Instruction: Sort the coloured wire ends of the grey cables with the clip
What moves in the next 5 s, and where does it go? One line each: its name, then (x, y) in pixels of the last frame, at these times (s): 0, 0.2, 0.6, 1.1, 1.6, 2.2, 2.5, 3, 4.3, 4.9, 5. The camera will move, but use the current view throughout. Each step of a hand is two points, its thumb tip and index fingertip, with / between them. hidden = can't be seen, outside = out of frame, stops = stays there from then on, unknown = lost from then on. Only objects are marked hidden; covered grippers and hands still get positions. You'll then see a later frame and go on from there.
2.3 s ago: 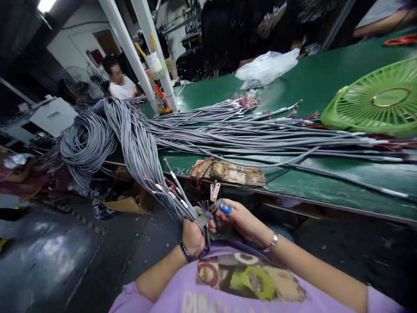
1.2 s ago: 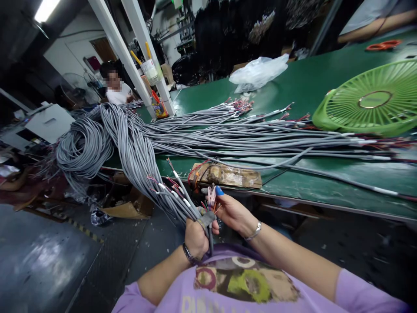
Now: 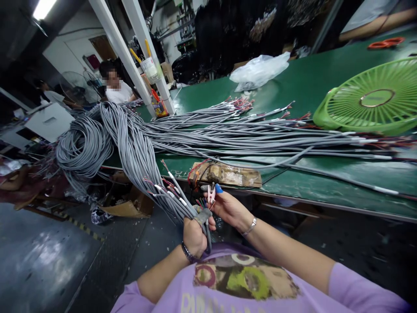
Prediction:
left hand: (206, 205)/(208, 215) (207, 207)/(208, 217) (215, 220)/(214, 227) (207, 214)/(208, 222) (210, 211)/(210, 219) (211, 207)/(213, 219) (211, 209)/(212, 218) (212, 211)/(211, 218) (211, 208)/(210, 217) (205, 209)/(203, 214) (205, 207)/(204, 214)
right hand: (213, 185)/(208, 190) (216, 185)/(209, 194) (212, 216)/(214, 221) (211, 215)/(215, 220) (215, 192)/(211, 202) (215, 187)/(211, 194) stops

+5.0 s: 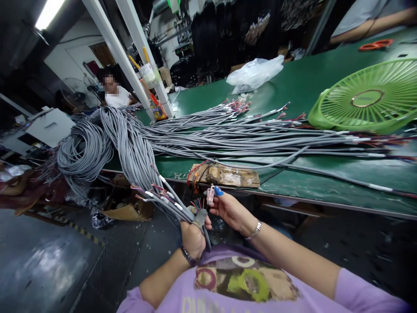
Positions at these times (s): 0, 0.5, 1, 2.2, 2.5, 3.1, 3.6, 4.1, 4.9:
bundle of grey cables with coloured wire ends: (137, 164) (138, 164) (138, 165) (138, 165) (137, 165) (138, 166) (139, 167) (138, 172) (133, 184)
left hand: (204, 208)/(203, 216) (207, 208)/(207, 218) (207, 205)/(207, 216) (203, 216)/(203, 225) (201, 210)/(202, 219) (205, 209)/(207, 218) (202, 216)/(204, 226) (205, 223)/(208, 236) (206, 241)/(214, 239)
right hand: (214, 189)/(210, 194) (213, 189)/(211, 192) (213, 189)/(210, 192) (207, 211)/(212, 216) (215, 191)/(211, 201) (212, 185)/(207, 190) (219, 189)/(213, 196) (208, 222)/(211, 227) (221, 232)/(213, 222)

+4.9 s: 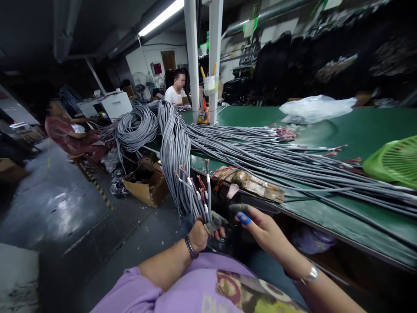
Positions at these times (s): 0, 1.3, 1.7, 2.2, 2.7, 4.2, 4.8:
bundle of grey cables with coloured wire ends: (176, 156) (181, 149) (183, 148) stops
left hand: (220, 219)/(224, 224) (227, 217)/(227, 217) (229, 214)/(229, 221) (227, 210)/(224, 219) (231, 210)/(225, 217) (230, 212)/(226, 219) (224, 207)/(220, 212)
right hand: (237, 215)/(230, 209) (224, 226)/(227, 224) (231, 218)/(230, 219) (231, 210)/(232, 215) (230, 204)/(231, 209) stops

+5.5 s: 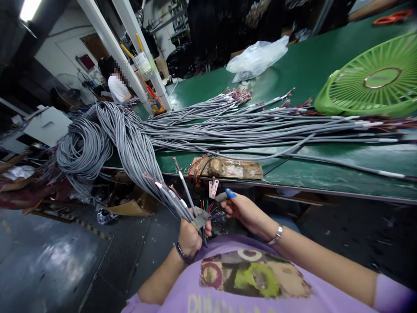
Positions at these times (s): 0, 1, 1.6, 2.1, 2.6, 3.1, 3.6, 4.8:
left hand: (206, 212)/(204, 216) (213, 207)/(212, 210) (213, 203)/(213, 211) (215, 205)/(215, 212) (212, 207)/(211, 213) (213, 202)/(213, 208) stops
right hand: (225, 192)/(223, 202) (217, 179)/(211, 189) (214, 184)/(215, 191) (215, 176)/(210, 186) (215, 182)/(211, 186) stops

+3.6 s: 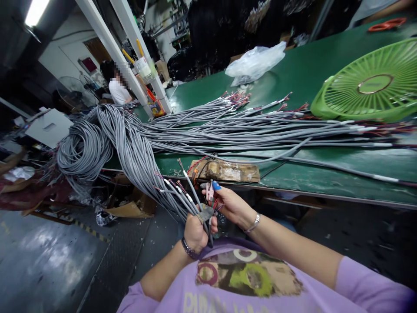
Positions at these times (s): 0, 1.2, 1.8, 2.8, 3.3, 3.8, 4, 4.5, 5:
left hand: (212, 206)/(212, 212) (210, 207)/(211, 213) (206, 210)/(207, 217) (209, 206)/(211, 214) (207, 213)/(206, 217) (205, 209)/(207, 214) (205, 209)/(207, 212) stops
right hand: (211, 183)/(207, 188) (211, 185)/(209, 189) (213, 187)/(211, 192) (212, 182)/(208, 188) (212, 187)/(208, 190) (208, 205)/(208, 210) (208, 205)/(212, 209) (206, 206)/(208, 211) (205, 204)/(208, 210)

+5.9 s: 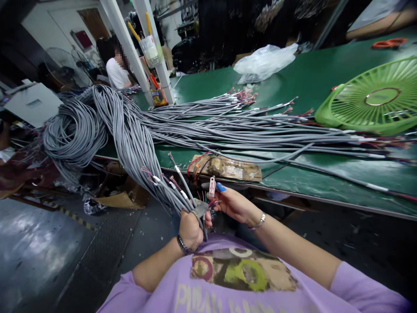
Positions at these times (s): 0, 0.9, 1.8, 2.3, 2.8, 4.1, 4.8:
left hand: (206, 202)/(204, 207) (209, 203)/(208, 211) (214, 210)/(216, 223) (211, 213)/(214, 222) (206, 208)/(208, 218) (212, 204)/(210, 209) (212, 204)/(211, 210)
right hand: (215, 185)/(211, 192) (220, 178)/(210, 185) (219, 210)/(216, 210) (212, 207)/(216, 213) (212, 206)/(216, 212) (216, 181)/(212, 192) (219, 176)/(208, 185)

